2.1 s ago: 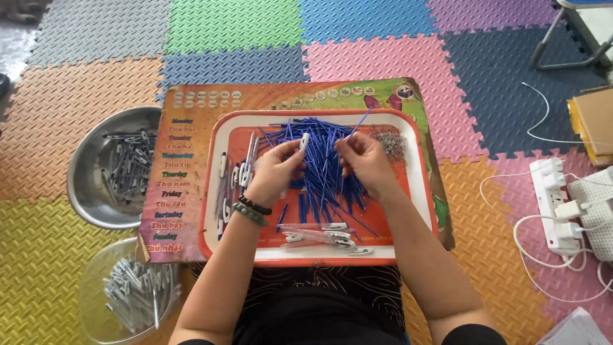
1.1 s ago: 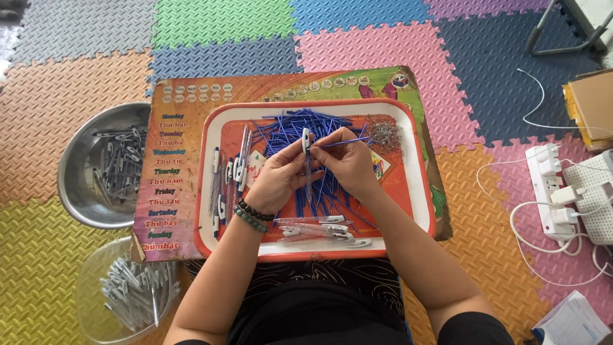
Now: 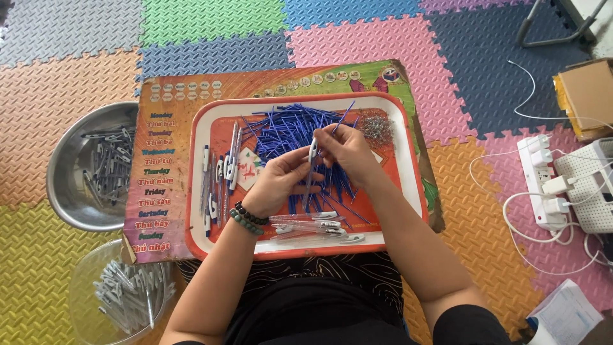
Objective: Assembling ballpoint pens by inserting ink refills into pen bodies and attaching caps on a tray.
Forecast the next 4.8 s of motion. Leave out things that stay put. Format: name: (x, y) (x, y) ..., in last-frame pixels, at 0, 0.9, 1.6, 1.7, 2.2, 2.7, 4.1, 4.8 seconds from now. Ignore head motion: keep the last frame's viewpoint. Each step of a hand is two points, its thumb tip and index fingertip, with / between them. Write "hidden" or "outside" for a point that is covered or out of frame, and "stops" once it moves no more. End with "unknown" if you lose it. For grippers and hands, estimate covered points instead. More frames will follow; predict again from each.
clear pen barrel with white clip: (310, 168) (298, 181) (273, 175) (274, 174) (274, 169) (312, 202) (304, 208) (304, 208)
blue ink refill: (342, 119) (346, 124) (354, 129) (355, 129) (352, 128) (401, 104) (369, 96) (369, 97)
blue ink refill with spring: hidden hidden (314, 144) (315, 144) (317, 140) (391, 106) hidden hidden
left hand: (308, 165)/(313, 146) (299, 164)/(308, 147) (285, 154)/(291, 150) (286, 154)/(292, 150) (283, 152)/(290, 147) (318, 210)/(318, 198) (239, 172)/(233, 163) (318, 239)/(304, 194)
right hand: (318, 132)/(319, 137) (319, 133)/(315, 132) (329, 129)/(326, 124) (328, 128)/(320, 126) (333, 125)/(323, 132) (382, 108)/(383, 114) (355, 109)/(346, 127) (355, 107)/(342, 125)

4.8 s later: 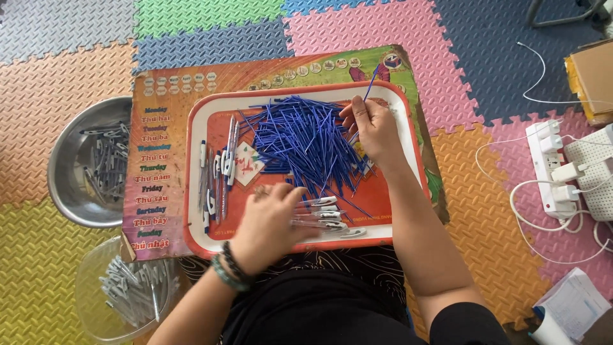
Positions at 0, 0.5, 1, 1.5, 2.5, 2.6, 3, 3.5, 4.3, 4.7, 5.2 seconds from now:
blue ink refill: (370, 86) (371, 84) (373, 86) (372, 87) (357, 106) (359, 104) (354, 108) (335, 124) (329, 130) (322, 142) (333, 115)
bunch of clear pen barrels: (318, 219) (325, 235) (195, 223) (117, 279) hidden hidden hidden hidden hidden hidden hidden
clear pen with white clip: hidden hidden (230, 154) (230, 154) (232, 144) (223, 139) (277, 139) (296, 160) (299, 155) (298, 156) (305, 165)
left hand: (320, 234)/(305, 189) (341, 252)/(318, 221) (214, 237)/(220, 219) (142, 282)/(116, 292) (216, 166)/(211, 164) (201, 149)/(197, 150) (255, 121)/(259, 106) (294, 155)/(286, 123) (297, 159)/(286, 124) (297, 158)/(285, 123) (304, 169)/(303, 137)
right hand: (356, 96)/(342, 116) (355, 99)/(344, 116) (358, 97)/(348, 114) (359, 98)/(348, 116) (332, 120)/(333, 118) (334, 118)/(335, 116) (331, 117)/(333, 115) (308, 138)/(312, 132) (301, 145)/(306, 139) (295, 146)/(298, 143) (310, 125)/(313, 136)

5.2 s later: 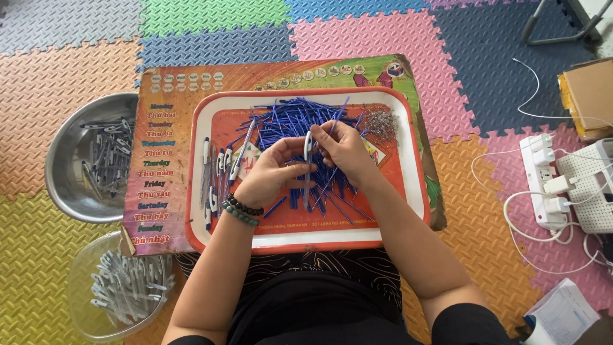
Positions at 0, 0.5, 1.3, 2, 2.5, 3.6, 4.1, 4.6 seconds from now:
blue ink refill: (338, 116) (366, 111) hidden hidden hidden (403, 88) (391, 88) (386, 85)
clear pen with white clip: (307, 165) (309, 179) (290, 178) (272, 173) (275, 171) (320, 219) (322, 219) (313, 230)
blue ink refill with spring: hidden hidden hidden (316, 138) (314, 144) (384, 109) (382, 109) (362, 120)
left hand: (307, 168)/(306, 137) (306, 180)/(314, 153) (290, 155)/(298, 145) (284, 150)/(292, 145) (288, 151)/(296, 146) (329, 224)/(329, 219) (324, 222)/(329, 207) (247, 168)/(238, 160)
right hand: (315, 125)/(317, 136) (337, 110)/(331, 116) (313, 138)/(306, 147) (337, 117)/(318, 129) (326, 131)/(319, 136) (385, 105)/(392, 100) (381, 108)/(383, 106) (366, 105)/(375, 107)

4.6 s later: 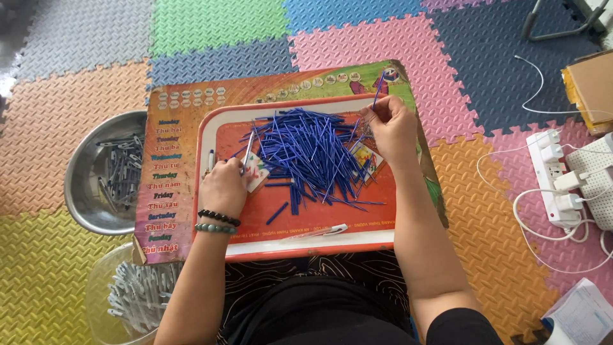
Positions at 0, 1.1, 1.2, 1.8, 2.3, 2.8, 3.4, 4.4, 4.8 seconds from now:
blue ink refill: (378, 90) (351, 125) (344, 129) (334, 131) (335, 136) (332, 141) (357, 128) (347, 133) (349, 137)
clear pen with white clip: (247, 153) (293, 156) (292, 159) (295, 156) (298, 155) (299, 155) (306, 164) (299, 177) (298, 182)
left hand: (249, 177)/(240, 169) (276, 130)/(279, 123) (280, 133)/(283, 123) (299, 152)/(293, 126) (298, 152)/(295, 127) (301, 152)/(295, 126) (311, 161)/(309, 137) (302, 170)/(304, 135) (304, 168)/(308, 142)
right hand: (360, 110)/(370, 112) (320, 128)/(324, 123) (312, 136)/(319, 130) (306, 136)/(313, 132) (304, 141)/(312, 137) (299, 145)/(306, 141) (323, 125)/(321, 129) (316, 145)/(321, 143) (318, 136)/(314, 151)

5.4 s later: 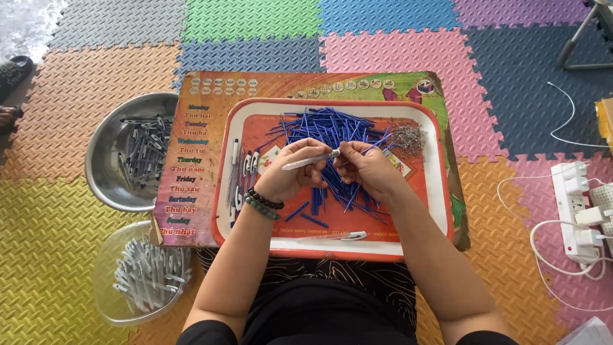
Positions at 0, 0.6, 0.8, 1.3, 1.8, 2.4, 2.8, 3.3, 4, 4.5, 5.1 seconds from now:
blue ink refill: (377, 143) (385, 146) (393, 144) (428, 129) (444, 104) (409, 117) (385, 126) (380, 131) (375, 139) (371, 144) (359, 158)
clear pen with white clip: (310, 160) (303, 158) (303, 158) (315, 163) (325, 206) (328, 218) (322, 223) stops
clear pen with white clip: hidden hidden hidden hidden hidden (245, 178) (250, 160) (255, 144) (330, 157) stops
blue ink refill with spring: hidden (344, 141) (351, 139) (418, 112) (425, 117) (361, 150) hidden hidden hidden hidden hidden
left hand: (318, 147)/(325, 147) (310, 144)/(319, 143) (311, 146)/(320, 143) (320, 152)/(323, 131) (322, 216)/(317, 207) (327, 221)/(327, 213) (257, 168)/(247, 158) (255, 149)/(252, 145) (324, 147)/(328, 131) stops
right hand: (345, 141)/(340, 154) (355, 134)/(347, 138) (371, 128)/(362, 134) (403, 111)/(404, 114) (425, 108)/(426, 116) (348, 166)/(352, 158) (357, 143)/(363, 133) (356, 139)/(362, 137) (343, 145)/(352, 140) (335, 147)/(343, 143) (332, 152)/(339, 150)

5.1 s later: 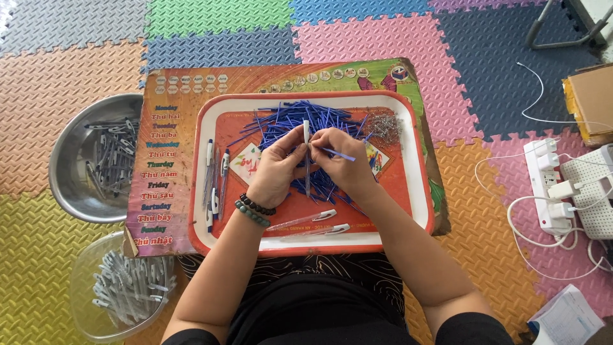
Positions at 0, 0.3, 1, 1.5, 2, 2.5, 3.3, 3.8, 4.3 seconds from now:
blue ink refill: (335, 152) (358, 138) (384, 118) hidden hidden hidden hidden (416, 97) (418, 91)
clear pen with white clip: (307, 155) (308, 156) (314, 177) (306, 174) (297, 158) (274, 155) (303, 180) (312, 211) (301, 214)
blue ink refill with spring: hidden hidden hidden hidden hidden (322, 138) (379, 107) (389, 115) (385, 112)
left hand: (304, 145)/(304, 124) (306, 146)/(308, 127) (316, 167)/(324, 149) (308, 157)/(311, 134) (300, 146)/(312, 144) (285, 138)/(304, 134) (310, 173)/(314, 145) (319, 216)/(318, 207) (272, 186)/(268, 179)
right hand: (308, 148)/(314, 145) (329, 137)/(332, 129) (357, 106)/(348, 110) (324, 141)/(331, 123) (326, 132)/(308, 138) (337, 125)/(330, 118) (393, 99)/(383, 104) (406, 97)/(401, 105) (416, 91)/(398, 101)

